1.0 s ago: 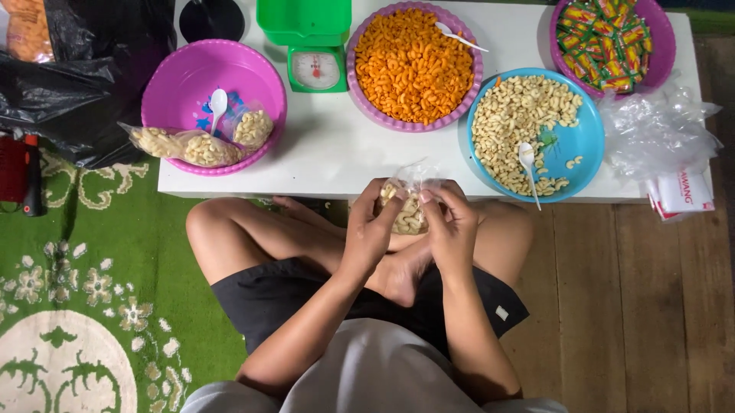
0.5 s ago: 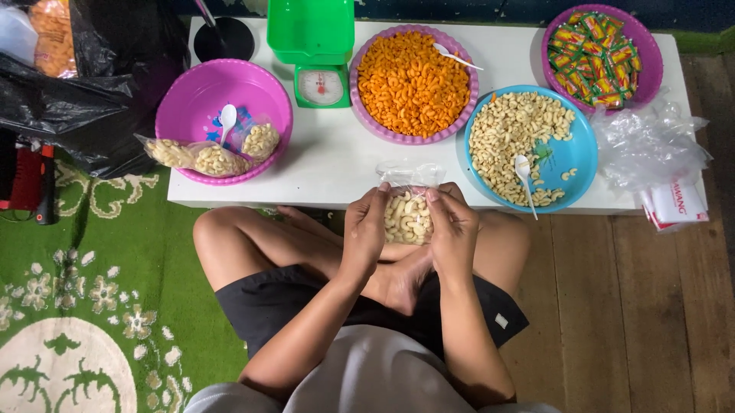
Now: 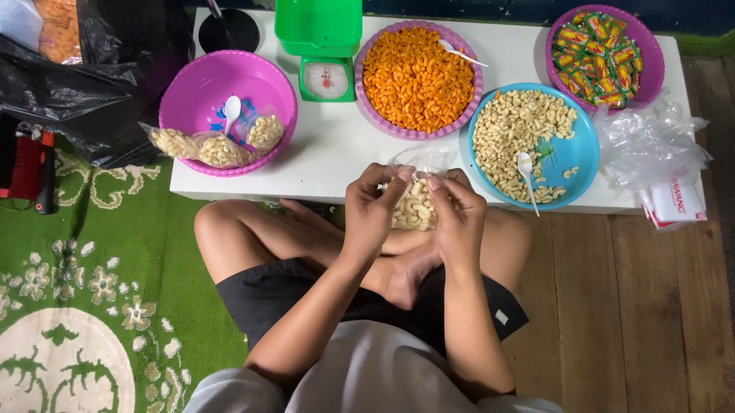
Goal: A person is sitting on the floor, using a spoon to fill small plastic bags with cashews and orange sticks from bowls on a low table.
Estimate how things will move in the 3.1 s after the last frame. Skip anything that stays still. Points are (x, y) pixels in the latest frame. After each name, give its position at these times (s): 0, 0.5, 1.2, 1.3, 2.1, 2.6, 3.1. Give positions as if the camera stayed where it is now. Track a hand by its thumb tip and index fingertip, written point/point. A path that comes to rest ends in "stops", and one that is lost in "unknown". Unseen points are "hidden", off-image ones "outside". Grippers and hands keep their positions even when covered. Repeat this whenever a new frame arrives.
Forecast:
small clear plastic bag of cashews: (413, 200) (412, 204) (404, 186) (403, 186) (403, 192) (402, 189) (397, 185)
left hand: (409, 171)/(412, 175) (406, 176)/(411, 178) (388, 161)/(395, 165) (387, 158)/(393, 159) (405, 171)/(406, 173) (400, 172)/(402, 168) (400, 172)/(401, 168)
right hand: (427, 184)/(419, 177) (425, 187)/(415, 192) (428, 164)/(416, 160) (421, 172)/(414, 173) (439, 162)/(437, 158) (419, 183)/(413, 181) (401, 173)/(407, 162)

